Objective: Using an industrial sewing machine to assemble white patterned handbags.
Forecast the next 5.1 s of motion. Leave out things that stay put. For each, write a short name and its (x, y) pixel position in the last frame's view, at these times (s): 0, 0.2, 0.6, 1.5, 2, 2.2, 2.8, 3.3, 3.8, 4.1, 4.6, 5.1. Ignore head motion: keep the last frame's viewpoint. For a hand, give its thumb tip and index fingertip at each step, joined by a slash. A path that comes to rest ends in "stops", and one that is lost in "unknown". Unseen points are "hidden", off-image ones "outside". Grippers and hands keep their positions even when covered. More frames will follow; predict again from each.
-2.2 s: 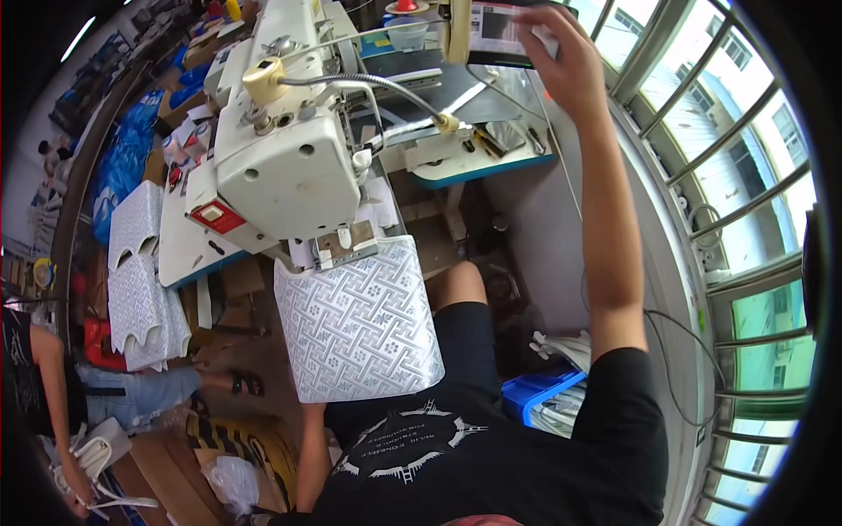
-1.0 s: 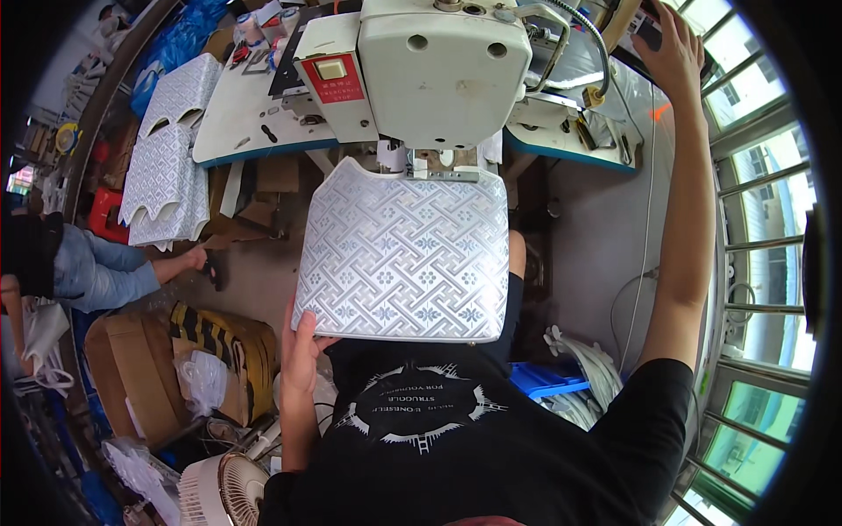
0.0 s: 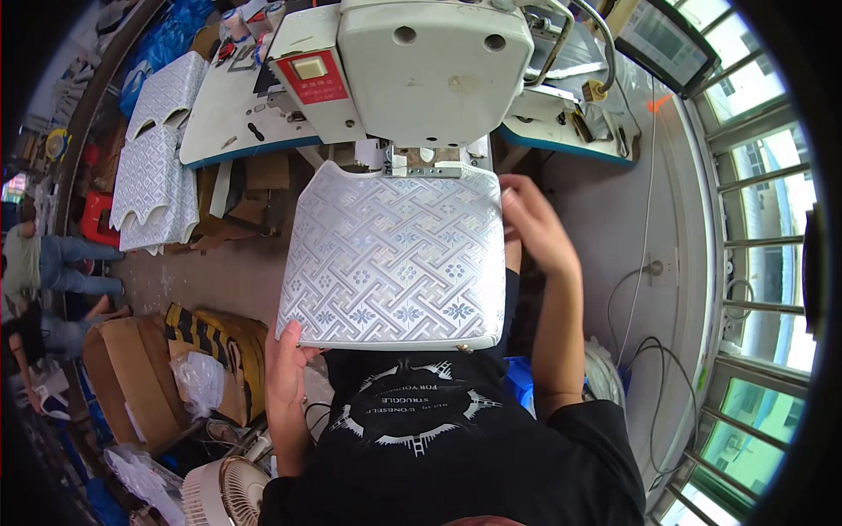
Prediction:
left hand: (288, 319)/(302, 300) (287, 318)/(293, 296) (294, 315)/(310, 298) (296, 322)/(307, 303) (294, 321)/(307, 299) (284, 321)/(299, 302) (293, 333)/(287, 299) (284, 329)/(298, 308) (297, 334)/(287, 301) (297, 334)/(290, 302) (294, 328)/(289, 299) (303, 329)/(294, 298)
right hand: (504, 189)/(499, 179) (489, 194)/(481, 183) (507, 175)/(468, 173) (493, 164)/(490, 170) (493, 170)/(495, 164) (494, 172)/(495, 170) (498, 184)/(500, 183) (500, 191)/(499, 185) (495, 191)/(496, 181) (510, 135)/(517, 119) (534, 66)/(509, 46) (518, 165)/(515, 169)

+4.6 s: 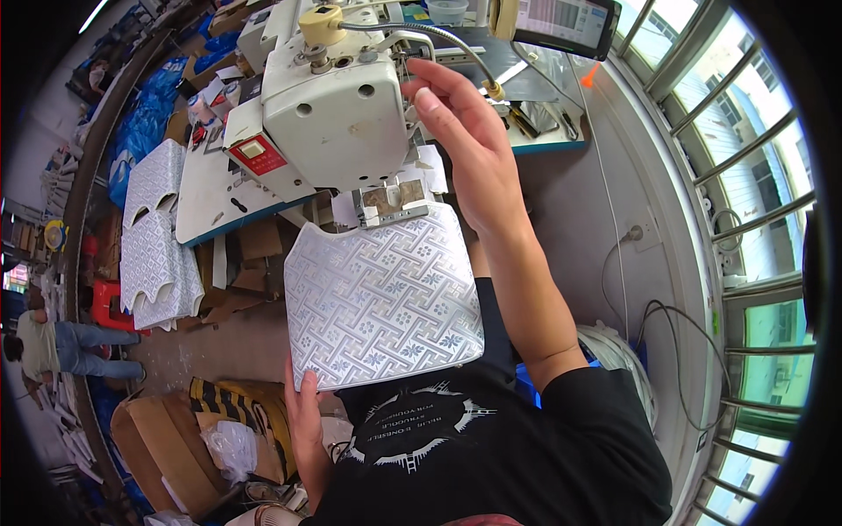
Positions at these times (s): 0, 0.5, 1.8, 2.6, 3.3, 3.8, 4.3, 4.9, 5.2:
white patterned handbag: (383, 300) (384, 299) (425, 308) (395, 285) (395, 285) (395, 285) (395, 285) (417, 341) (410, 344)
white plastic-wrapped handbag strap: hidden hidden (467, 268) (517, 205) (541, 168) (561, 157) (550, 114) (459, 90) (456, 81)
left hand: (304, 370)/(297, 347) (311, 369)/(301, 345) (398, 364)/(371, 308) (427, 314)/(417, 300) (449, 294)/(442, 286) (458, 299)/(463, 308) (368, 256)/(364, 256) (364, 241)/(371, 235) (365, 235)/(375, 232)
right hand: (423, 94)/(407, 82) (468, 180)/(468, 184) (503, 365)/(494, 354) (447, 360)/(427, 313) (525, 203)/(500, 217) (482, 255)/(478, 242) (485, 210)/(479, 195) (420, 138)/(413, 127) (416, 132)/(411, 123)

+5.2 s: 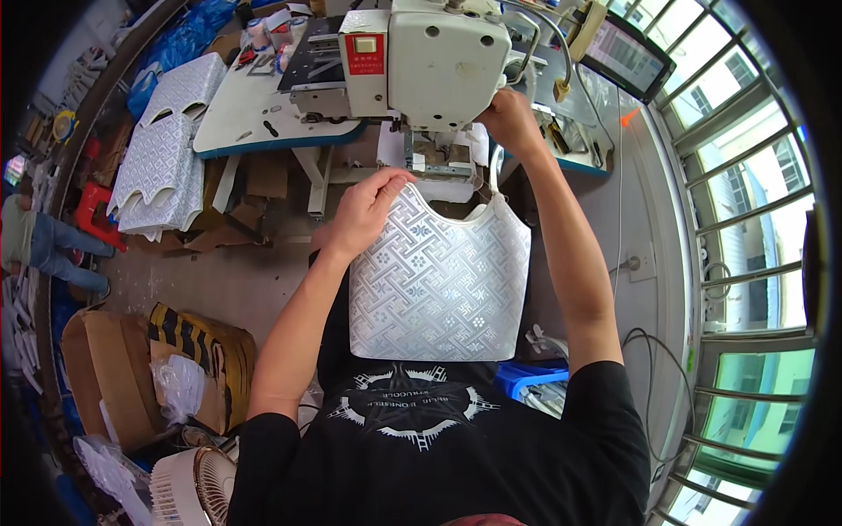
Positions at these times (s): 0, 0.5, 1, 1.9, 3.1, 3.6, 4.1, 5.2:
white patterned handbag: (439, 279) (449, 258) (448, 245) (448, 233) (452, 243) (455, 250) (449, 245) (457, 246)
white plastic-wrapped handbag strap: (530, 72) (523, 83) (517, 80) (534, 75) (509, 85) stops
left hand: (402, 181)/(409, 184) (401, 170)/(411, 174) (423, 211)/(426, 190) (435, 220)/(421, 189) (436, 217)/(415, 194) stops
right hand: (471, 109)/(469, 100) (468, 119)/(465, 112) (458, 144)/(447, 128) (459, 146)/(450, 133) (487, 190)/(458, 172) (483, 191)/(471, 178) (482, 195)/(461, 175) (493, 189)/(474, 183)

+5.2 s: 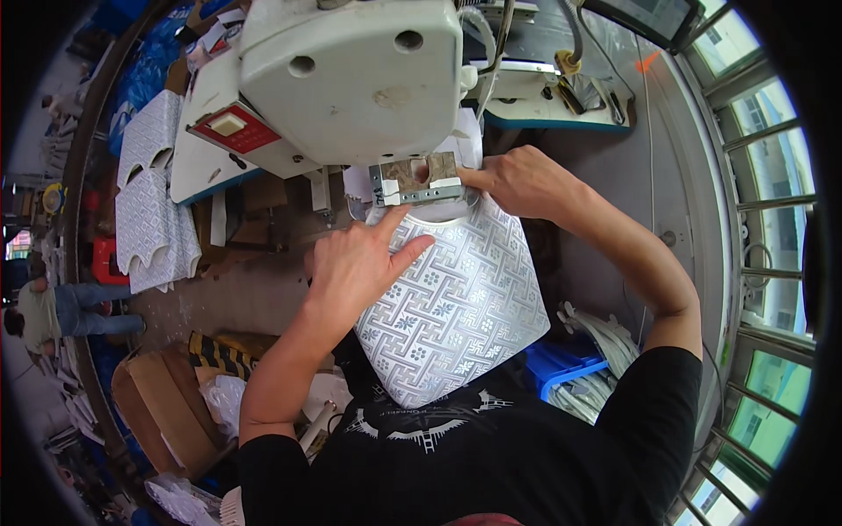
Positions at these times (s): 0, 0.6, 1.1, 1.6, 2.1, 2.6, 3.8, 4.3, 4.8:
white patterned handbag: (450, 300) (443, 308) (434, 286) (432, 272) (433, 273) (434, 277) (434, 279) (432, 282) (432, 274)
white plastic-wrapped handbag strap: (487, 53) (496, 59) (499, 61) (492, 49) (479, 24) (501, 58) (510, 88) (514, 85) (514, 105)
left hand: (425, 242)/(396, 211) (363, 261)/(368, 227) (348, 208)/(342, 225) (340, 206)/(338, 225) (341, 203)/(338, 223) (355, 201)/(350, 222) (350, 175)/(355, 201) (360, 195)/(355, 208) (363, 182)/(351, 204)
right hand: (496, 181)/(473, 176) (476, 235)/(482, 221) (460, 201)/(490, 191) (536, 114)/(527, 99) (497, 61)/(460, 42) (480, 196)/(487, 187) (476, 204)/(495, 204) (476, 206)/(491, 199) (481, 194)/(489, 189)

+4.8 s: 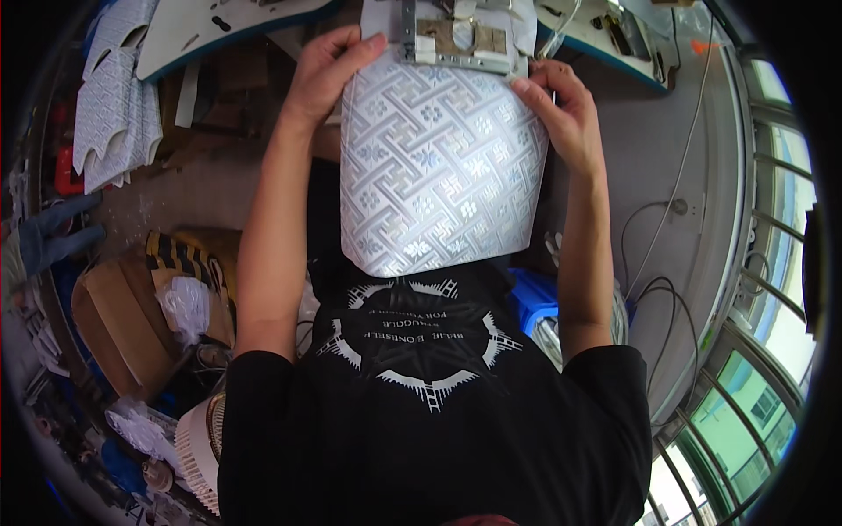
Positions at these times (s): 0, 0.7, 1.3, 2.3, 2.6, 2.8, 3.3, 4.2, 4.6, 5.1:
white plastic-wrapped handbag strap: (568, 16) outside outside outside outside (575, 11) hidden hidden hidden hidden
left hand: (377, 45)/(356, 69) (420, 81)/(407, 40) (471, 76)/(455, 32) (448, 90)/(447, 51) (450, 91)/(457, 46) (455, 94)/(463, 49) (461, 105)/(466, 53) (461, 110)/(454, 52) (452, 99)/(448, 46) (460, 97)/(454, 53)
right hand: (515, 88)/(523, 87) (513, 91)/(523, 91) (493, 16)/(494, 1) (466, 23)/(461, 11) (460, 30)/(454, 17) (465, 30)/(457, 18) (495, 12)/outside (471, 28)/(457, 6) (475, 33)/(458, 14) (470, 35)/(459, 14)

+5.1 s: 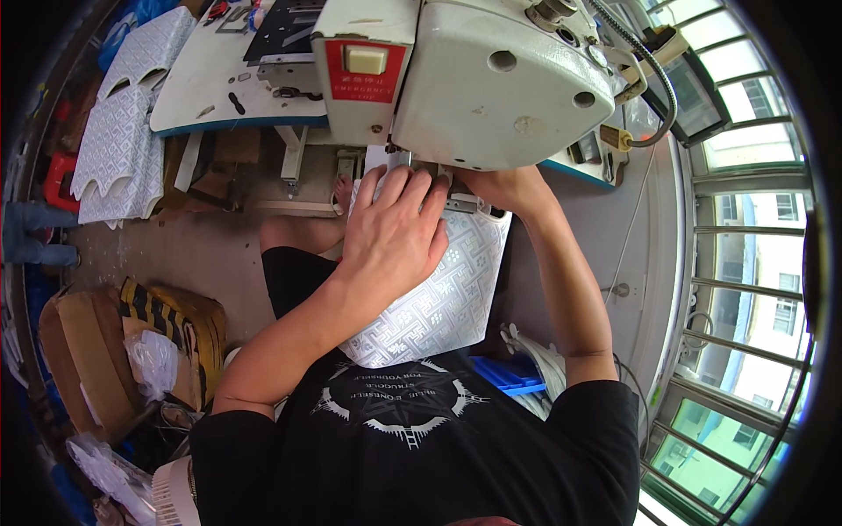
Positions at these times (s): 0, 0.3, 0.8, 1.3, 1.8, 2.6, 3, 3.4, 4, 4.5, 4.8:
white patterned handbag: (426, 283) (421, 275) (418, 278) (423, 258) (427, 275) (418, 276) (424, 273) (455, 323) (417, 457) (342, 388) (341, 377)
white plastic-wrapped handbag strap: hidden hidden hidden hidden (486, 189) (550, 77) (538, 60) (578, 106) (650, 319) (621, 190) (607, 177)
left hand: (440, 223)/(439, 186) (438, 206)/(436, 172) (436, 213)/(433, 180) (415, 208)/(418, 161) (405, 231)/(411, 180) (372, 360)/(331, 271) (374, 351)/(335, 273) (379, 391)/(363, 306) unknown
right hand: (452, 163)/(445, 142) (467, 167)/(471, 151) (465, 177)/(474, 165) (463, 149)/(470, 145) (445, 174)/(456, 163) (578, 129)/(560, 80) (552, 204)/(533, 162) (545, 263)/(527, 238) (395, 478)/(406, 474) (337, 435)/(316, 432) (338, 434)/(313, 427)

